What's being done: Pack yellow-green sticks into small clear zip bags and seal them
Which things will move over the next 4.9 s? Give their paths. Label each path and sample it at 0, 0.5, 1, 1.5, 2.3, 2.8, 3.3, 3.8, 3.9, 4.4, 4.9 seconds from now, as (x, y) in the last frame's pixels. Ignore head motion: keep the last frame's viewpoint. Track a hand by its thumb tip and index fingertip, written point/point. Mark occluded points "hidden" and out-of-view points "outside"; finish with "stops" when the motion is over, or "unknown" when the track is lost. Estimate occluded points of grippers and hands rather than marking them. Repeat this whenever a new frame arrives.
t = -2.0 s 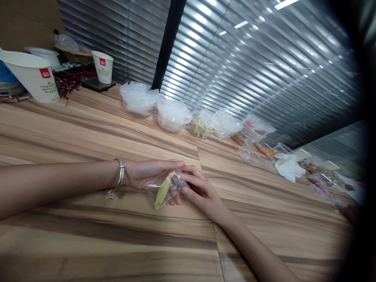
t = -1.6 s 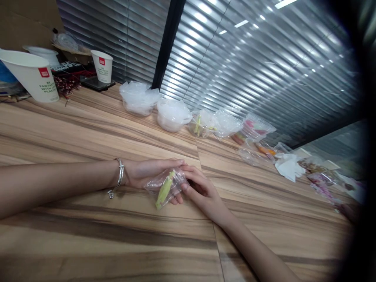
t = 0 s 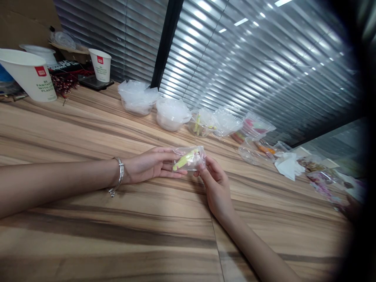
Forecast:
left hand: (181, 158)/(189, 156) (178, 165)/(189, 155) (179, 167)/(189, 155) (179, 168)/(192, 156) (182, 173)/(193, 163) (182, 161)/(191, 165) stops
right hand: (202, 166)/(200, 155) (201, 167)/(200, 155) (201, 167)/(201, 153) (198, 168)/(201, 150) (198, 170)/(200, 151) (197, 170)/(200, 155) (197, 170)/(199, 157) (197, 170)/(197, 157) (197, 170)/(197, 157) (197, 170)/(196, 157) (196, 171)/(192, 157)

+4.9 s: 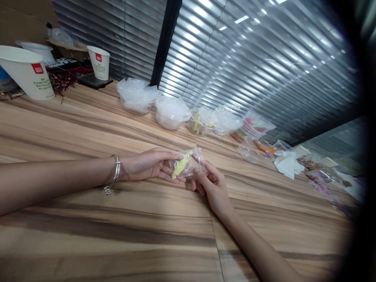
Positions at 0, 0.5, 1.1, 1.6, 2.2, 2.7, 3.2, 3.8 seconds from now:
small clear zip bag with yellow-green stick: (186, 164) (186, 164) (186, 164) (187, 163) (187, 163) (187, 163) (185, 163) (196, 160)
left hand: (183, 157)/(192, 165) (183, 157)/(192, 166) (182, 157)/(191, 166) (183, 156)/(192, 164) (182, 156)/(191, 164) (182, 156)/(191, 163) (181, 157)/(191, 164) (184, 194)/(192, 197)
right hand: (196, 169)/(192, 155) (196, 170)/(190, 156) (195, 169)/(188, 161) (195, 170)/(189, 159) (196, 170)/(191, 155) (196, 170)/(192, 155) (196, 170)/(190, 157) (208, 160)/(209, 155)

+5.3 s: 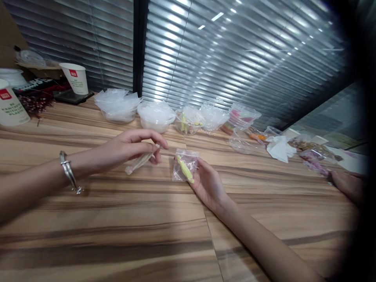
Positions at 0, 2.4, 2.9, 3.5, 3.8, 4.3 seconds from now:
small clear zip bag with yellow-green stick: (185, 166) (187, 165) (191, 179) (185, 185) (181, 183) (178, 189)
pale cream stick: (142, 161) hidden hidden (168, 167) (172, 158) (169, 152)
right hand: (197, 158)/(187, 153) (202, 156)/(186, 151) (187, 170)/(187, 162) (195, 163)/(183, 153) (197, 160)/(179, 153) (192, 171)/(172, 166)

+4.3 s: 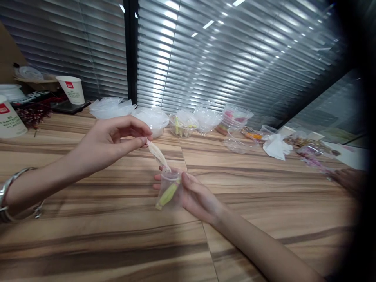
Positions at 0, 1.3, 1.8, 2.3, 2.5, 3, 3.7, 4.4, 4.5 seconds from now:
pale cream stick: (157, 155) (163, 174) (169, 183) (174, 194) (174, 195) (171, 198) (174, 196) (172, 198) (173, 199)
left hand: (150, 142)/(154, 135) (156, 160)/(161, 156) (159, 169)/(165, 164) (165, 180)/(168, 179) (164, 181)/(171, 182) (163, 191)/(175, 172) (161, 191)/(170, 173) (155, 192)/(166, 173) (154, 192)/(167, 173)
right hand: (182, 172)/(164, 169) (182, 169)/(162, 168) (180, 170)/(162, 169) (178, 174)/(162, 171) (179, 172)/(163, 168) (178, 172)/(165, 168) (175, 174)/(163, 174) (169, 184)/(160, 181) (169, 184)/(159, 182)

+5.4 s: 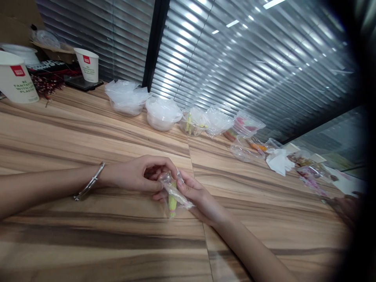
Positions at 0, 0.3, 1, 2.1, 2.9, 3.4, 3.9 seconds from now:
small clear zip bag with yellow-green stick: (175, 195) (176, 195) (178, 195) (175, 187) (174, 184) (175, 186) (175, 188)
pale cream stick: (179, 197) (181, 196) (181, 195) (178, 187) (177, 185) (177, 188) (178, 191)
left hand: (169, 188)/(176, 180) (169, 188)/(180, 176) (168, 190)/(179, 173) (165, 168)/(174, 158) (168, 173)/(172, 160) (168, 176)/(174, 168) (166, 176)/(179, 168)
right hand: (178, 180)/(165, 173) (179, 180)/(168, 169) stops

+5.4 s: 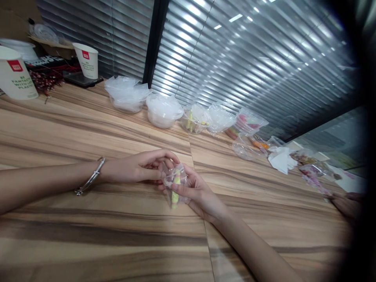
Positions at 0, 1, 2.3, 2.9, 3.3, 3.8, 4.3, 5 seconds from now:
small clear zip bag with yellow-green stick: (176, 186) (176, 187) (177, 186) (174, 185) (173, 179) (167, 168) (157, 160) (156, 160)
pale cream stick: (179, 192) hidden (180, 190) (176, 189) (174, 184) (169, 172) (158, 162) hidden
right hand: (174, 185)/(169, 166) (174, 186)/(170, 169) (177, 179)/(172, 166) (178, 175)/(172, 166) (179, 170)/(174, 161) (173, 153)/(170, 151) (161, 143)/(157, 141) (162, 148)/(160, 143)

